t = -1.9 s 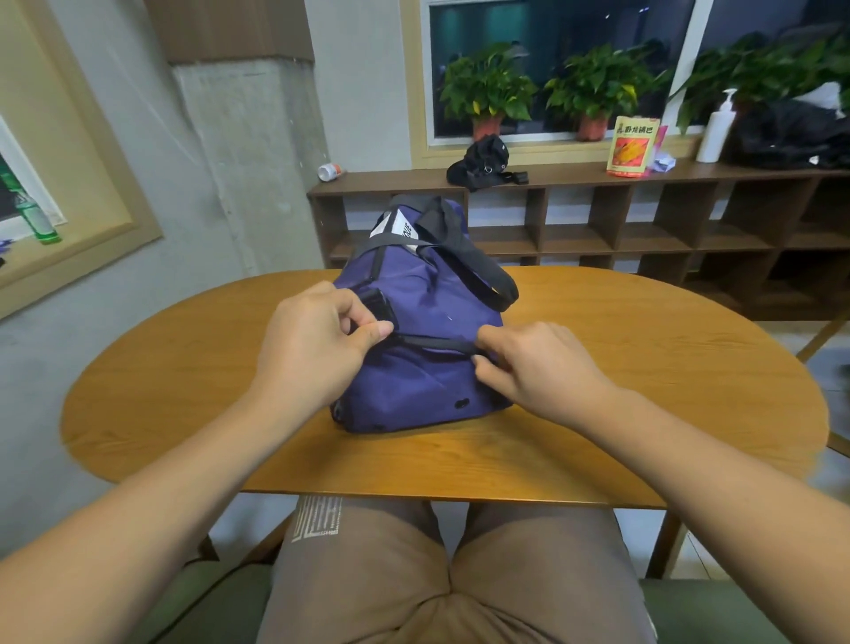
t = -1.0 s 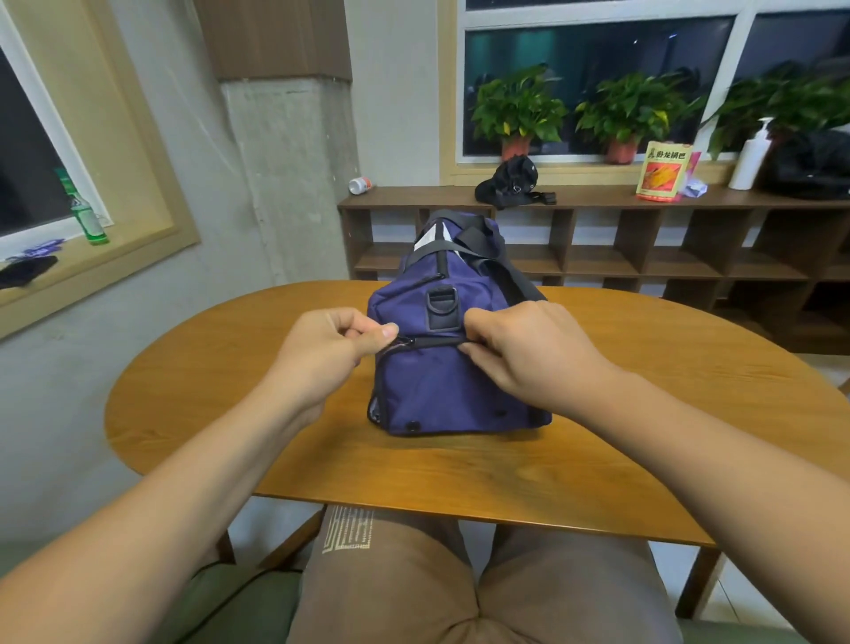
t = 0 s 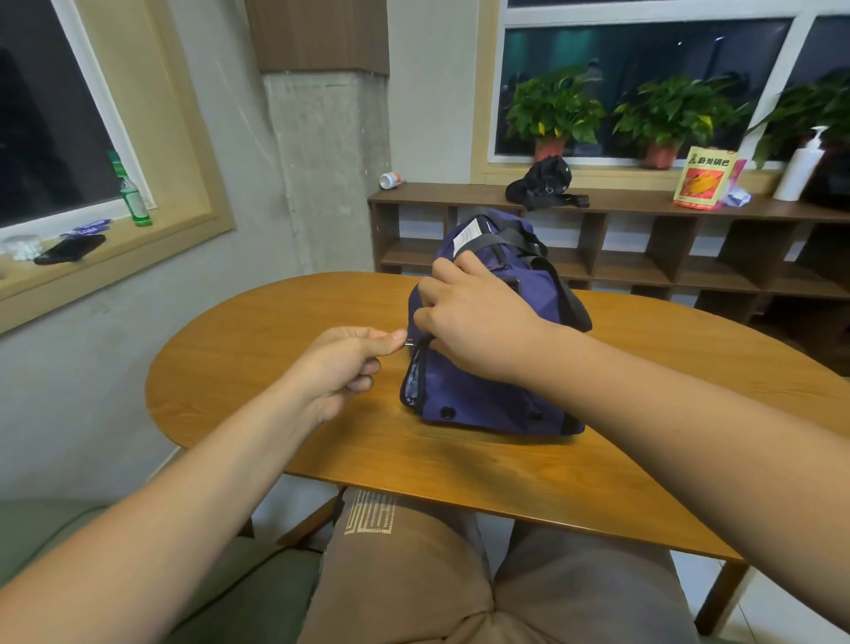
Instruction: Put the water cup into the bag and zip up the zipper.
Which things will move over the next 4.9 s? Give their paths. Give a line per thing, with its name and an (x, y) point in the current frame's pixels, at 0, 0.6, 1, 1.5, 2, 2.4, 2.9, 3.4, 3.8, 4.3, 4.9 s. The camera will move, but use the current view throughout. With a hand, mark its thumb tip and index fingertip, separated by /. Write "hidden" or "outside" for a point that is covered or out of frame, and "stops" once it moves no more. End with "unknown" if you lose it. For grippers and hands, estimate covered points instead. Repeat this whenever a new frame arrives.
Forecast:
purple duffel bag: (494, 329) (495, 326) (495, 335) (498, 333) (490, 335) (536, 335) (546, 338) (547, 337) (546, 335) (546, 330) (537, 335)
left hand: (408, 338)/(402, 343) (405, 398)/(392, 407) (429, 323)/(415, 307) (519, 304)/(498, 269) (434, 285)/(449, 270) (429, 268)/(455, 247) (505, 331)/(537, 294) (522, 308)/(553, 284) (525, 291)/(549, 264) (546, 192)/(533, 200) (495, 216)/(480, 205)
right hand: (437, 330)/(439, 325) (454, 303)/(451, 306) (511, 224)/(476, 226) (490, 256)/(475, 255) (529, 248)/(529, 247) (540, 245)/(548, 241) (595, 255)/(591, 248) (635, 371)/(600, 297) (621, 314)/(621, 312) (617, 163)/(630, 172) (571, 212)/(569, 200)

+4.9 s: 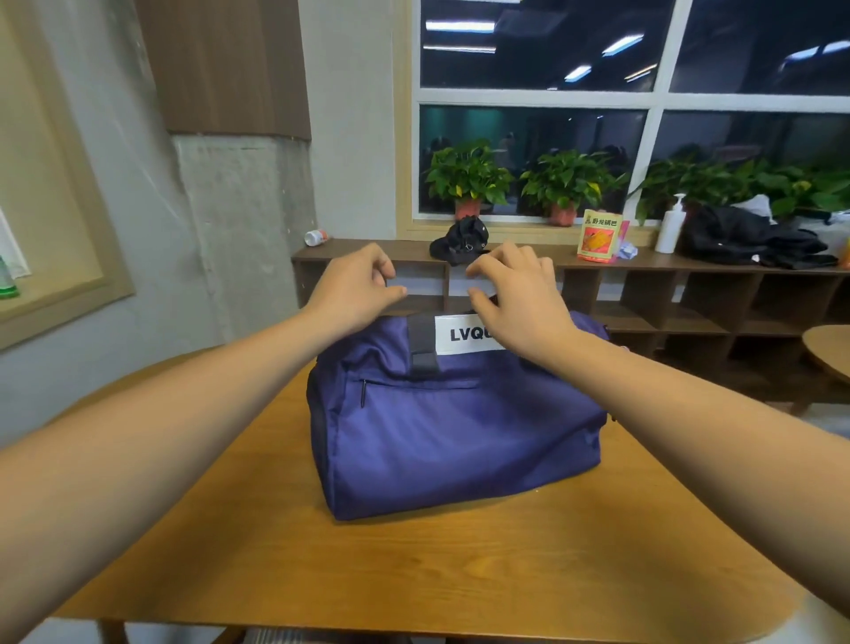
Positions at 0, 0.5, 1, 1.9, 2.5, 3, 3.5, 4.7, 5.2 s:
purple duffel bag: (454, 412) (464, 406) (467, 405) (462, 403) (462, 387) (458, 401) (450, 370) (441, 317) (439, 305)
left hand: (404, 291)/(388, 280) (372, 360)/(351, 332) (352, 352)/(344, 339) (330, 350)/(302, 372) (332, 319)/(312, 341) (377, 477)/(324, 396) (364, 419)/(328, 372) (375, 348)/(347, 330) (377, 338)/(356, 323)
right hand: (476, 288)/(473, 276) (358, 395)/(380, 398) (389, 390)/(403, 402) (447, 388)/(461, 400) (500, 361)/(516, 374) (563, 436)/(609, 405) (509, 430)/(540, 403) (490, 369)/(510, 346) (478, 360)/(502, 335)

